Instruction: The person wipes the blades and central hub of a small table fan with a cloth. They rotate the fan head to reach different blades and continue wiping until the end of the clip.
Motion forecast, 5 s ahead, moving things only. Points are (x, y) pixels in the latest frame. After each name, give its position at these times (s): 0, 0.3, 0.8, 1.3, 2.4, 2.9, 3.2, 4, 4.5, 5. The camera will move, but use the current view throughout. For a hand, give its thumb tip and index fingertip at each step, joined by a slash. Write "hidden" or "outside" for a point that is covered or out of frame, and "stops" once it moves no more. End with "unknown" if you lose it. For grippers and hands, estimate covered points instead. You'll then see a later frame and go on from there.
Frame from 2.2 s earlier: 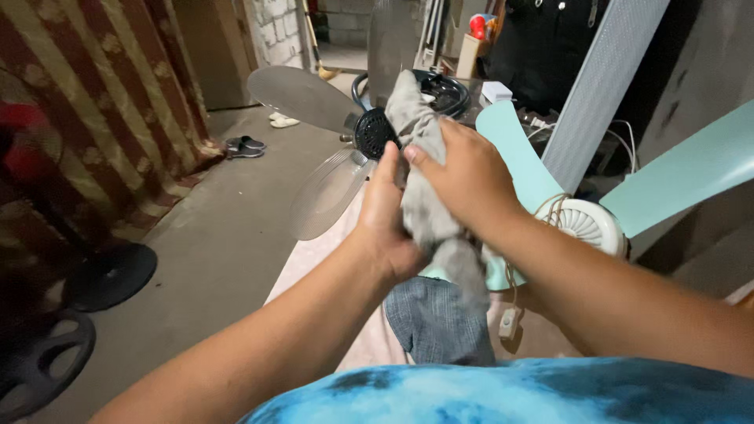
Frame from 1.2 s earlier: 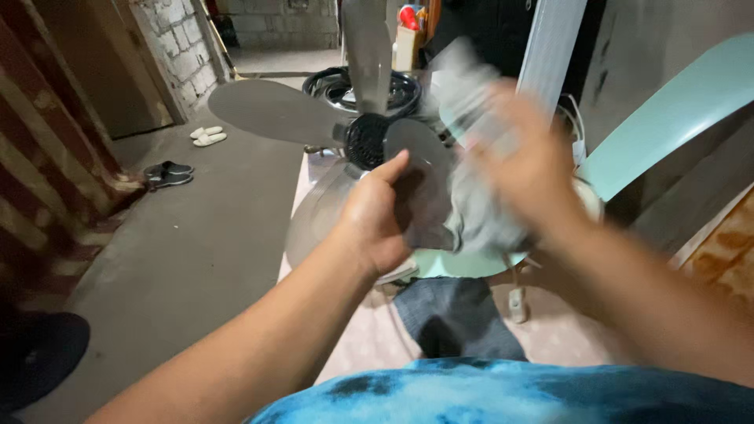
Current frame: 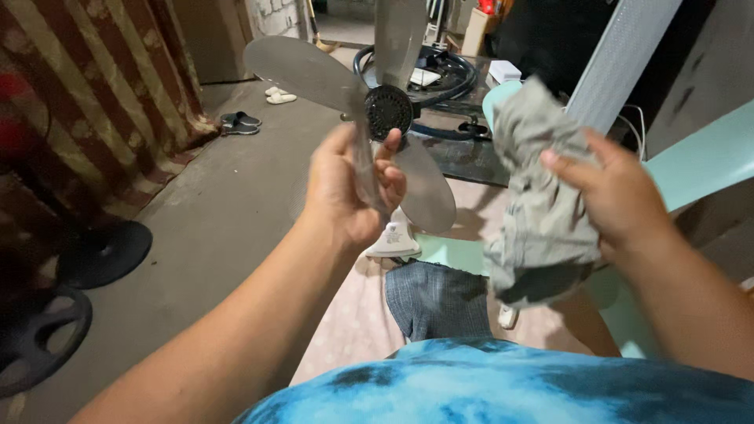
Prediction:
grey cloth: (538, 200) (553, 152) (428, 179) (411, 188) (530, 235) (507, 302) (507, 302) (486, 307) (520, 251) (411, 150)
single translucent grey fan blade: (365, 159) (350, 153) (391, 181) (377, 180) (341, 205) (442, 219) (460, 206) (409, 318) stops
left hand: (352, 117)/(365, 116) (326, 108)/(400, 111) (347, 127)/(422, 122) (336, 135)/(413, 131) (337, 181)/(370, 179) (433, 275)/(449, 182) (451, 257)/(466, 153) (290, 151)/(297, 176) (355, 126)/(332, 127) (380, 130)/(378, 146)
right hand: (547, 161)/(543, 142) (532, 111)/(538, 75) (404, 133)/(417, 89) (391, 142)/(405, 99) (543, 181)/(522, 188) (506, 197)/(496, 205) (483, 189)/(467, 181) (487, 289)/(485, 283) (521, 228)/(535, 209) (416, 100)/(417, 101)

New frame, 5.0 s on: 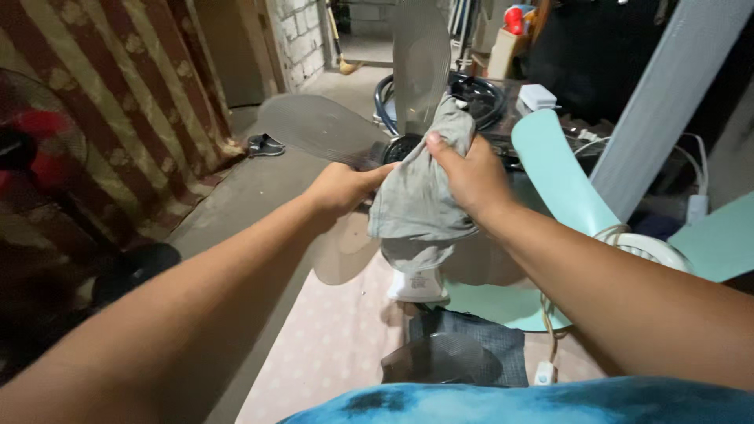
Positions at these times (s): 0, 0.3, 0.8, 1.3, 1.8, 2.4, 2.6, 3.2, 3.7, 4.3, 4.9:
grey cloth: (424, 194) (435, 196) (512, 315) stops
small table fan with translucent blades and black hub: (403, 153) (395, 154) (404, 158) (403, 161) (413, 137) (405, 162) (424, 163) (471, 157) (464, 158) (460, 160) (400, 158)
left hand: (394, 166)/(393, 180) (392, 166)/(391, 180) (390, 160)/(389, 175) (393, 161)/(394, 176) (397, 137)/(389, 151) (428, 186)/(396, 105) (430, 196)/(426, 120) (493, 199)/(486, 95) (459, 190)/(452, 145) (454, 193)/(439, 142) (423, 177)/(394, 121)
right hand: (431, 135)/(433, 134) (449, 126)/(460, 141) (475, 151)/(470, 169) (420, 94)/(403, 108) (426, 65)/(416, 78) (450, 99)/(433, 107) (537, 73)/(538, 61) (555, 156)/(527, 95) (563, 159)/(545, 123) (577, 147)/(537, 106) (464, 284)/(474, 251)

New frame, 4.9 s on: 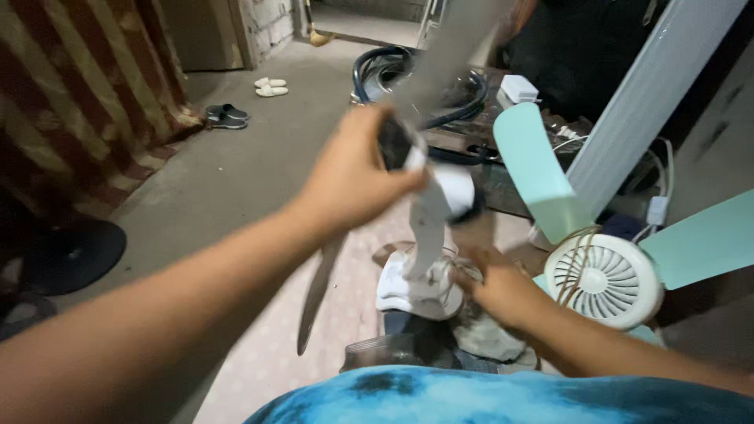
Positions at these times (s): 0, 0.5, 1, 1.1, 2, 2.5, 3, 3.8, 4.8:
grey cloth: (489, 330) (507, 330) (483, 147) (477, 143) (594, 8) (454, 84) (478, 116) (601, 161) (372, 97)
small table fan with translucent blades and black hub: (403, 153) (380, 170) (399, 151) (398, 169) (459, 185) (476, 209) (489, 231) (447, 201) (420, 212)
left hand: (421, 173)/(392, 107) (399, 172)/(354, 128) (433, 161)/(387, 127) (461, 195)/(423, 135) (399, 3)/(448, 6) outside (427, 31)/(487, 37) outside (321, 30)/(408, 46)
right hand: (448, 282)/(458, 248) (505, 308)/(487, 282) (544, 76)/(529, 60) (468, 90)/(490, 44) outside (443, 161)/(424, 99) (484, 156)/(448, 118) (549, 127)/(527, 87) (388, 151)/(357, 89)

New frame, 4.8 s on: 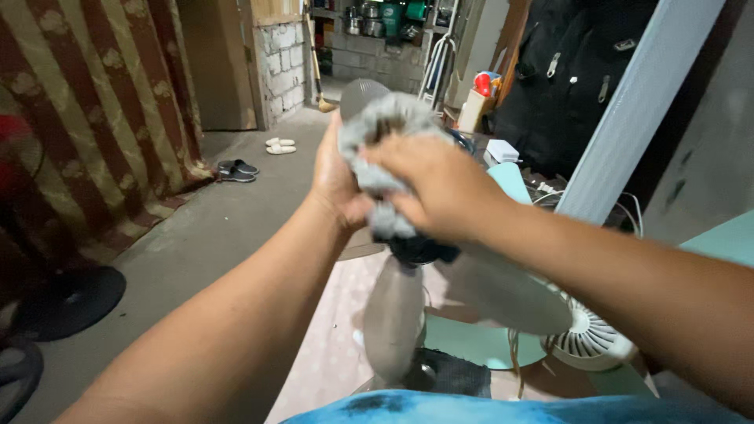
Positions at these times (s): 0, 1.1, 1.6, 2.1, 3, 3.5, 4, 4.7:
grey cloth: (383, 147) (440, 168) (444, 154) (586, 171) (431, 180) (465, 173) (462, 175) (444, 183)
small table fan with translucent blades and black hub: (418, 245) (379, 227) (413, 233) (405, 218) (379, 213) (375, 221) (381, 247) (392, 226)
left hand: (342, 103)/(407, 115) (359, 87)/(381, 99) (380, 223)/(383, 221) (398, 216)/(397, 233) (376, 212)/(396, 231) (368, 234)/(360, 247) (432, 249)/(433, 152) (392, 254)/(422, 182)
right hand: (392, 191)/(369, 144) (424, 115)/(416, 117) (431, 128)/(431, 106) (616, 125)/(626, 113) (416, 207)/(432, 163) (464, 157)/(470, 147) (461, 154)/(466, 147) (426, 212)/(467, 168)

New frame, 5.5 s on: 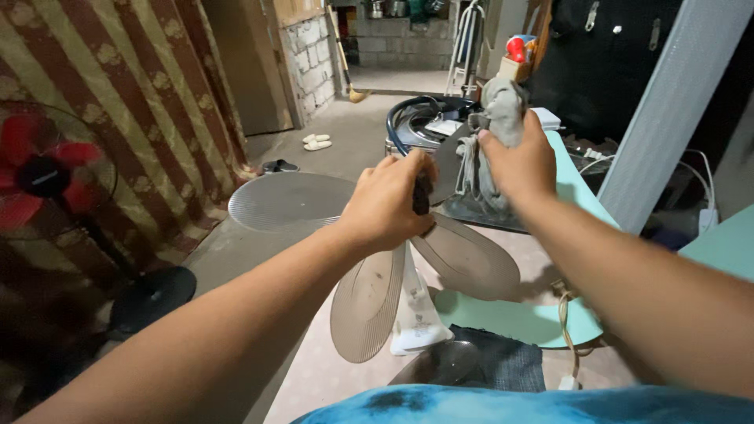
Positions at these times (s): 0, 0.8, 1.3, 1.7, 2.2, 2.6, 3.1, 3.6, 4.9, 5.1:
grey cloth: (492, 147) (434, 146) (437, 136) (485, 132) (589, 158) (546, 219) (543, 105) (420, 125) (406, 127) (381, 159)
small table fan with translucent blades and black hub: (415, 198) (406, 193) (407, 188) (422, 203) (419, 206) (392, 212) (410, 218) (391, 209) (386, 208) (373, 211)
left hand: (426, 223)/(427, 178) (417, 205)/(405, 165) (418, 200)/(409, 158) (433, 225)/(436, 173) (439, 207)/(439, 187) (409, 200)/(406, 187) (419, 189)/(409, 185) (386, 174)/(388, 178) (375, 173)/(378, 178) (362, 173)/(366, 170)
right hand: (472, 139)/(503, 112) (424, 182)/(451, 130) (425, 172)/(456, 122) (484, 106)/(495, 95) (610, 126)/(628, 122) (552, 190)/(567, 180) (528, 104)/(562, 74) (432, 160)/(433, 110) (408, 134)/(407, 89) (399, 184)/(372, 142)

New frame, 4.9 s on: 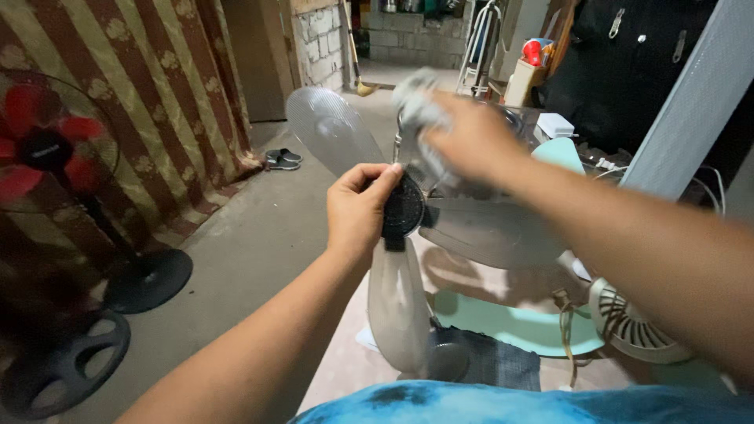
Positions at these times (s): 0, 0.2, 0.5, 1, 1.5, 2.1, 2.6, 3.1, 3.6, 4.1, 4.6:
grey cloth: (424, 124) (400, 154) (446, 125) (571, 79) (545, 161) (524, 134) (443, 176) (437, 153) (446, 101) (458, 70) (616, 91)
small table fan with translucent blades and black hub: (401, 205) (386, 207) (397, 202) (402, 204) (406, 215) (409, 210) (397, 215) (414, 211) (408, 210) (415, 213) (416, 209)
left hand: (391, 169)/(394, 174) (378, 168)/(381, 166) (391, 166)/(394, 171) (388, 171)/(391, 174) (417, 249)/(371, 197) (434, 49)/(463, 89) (423, 59)/(463, 77) (416, 56)/(458, 67) (422, 58)/(455, 80) (419, 59)/(451, 76) (375, 75)/(394, 71)
right hand: (427, 131)/(428, 85) (416, 181)/(392, 137) (430, 106)/(438, 64) (572, 38)/(580, 29) (546, 113)/(515, 117) (512, 90)/(504, 72) (462, 202)/(431, 158) (463, 175)/(433, 139) (470, 136)/(448, 101) (474, 101)/(455, 68) (594, 80)/(596, 52)

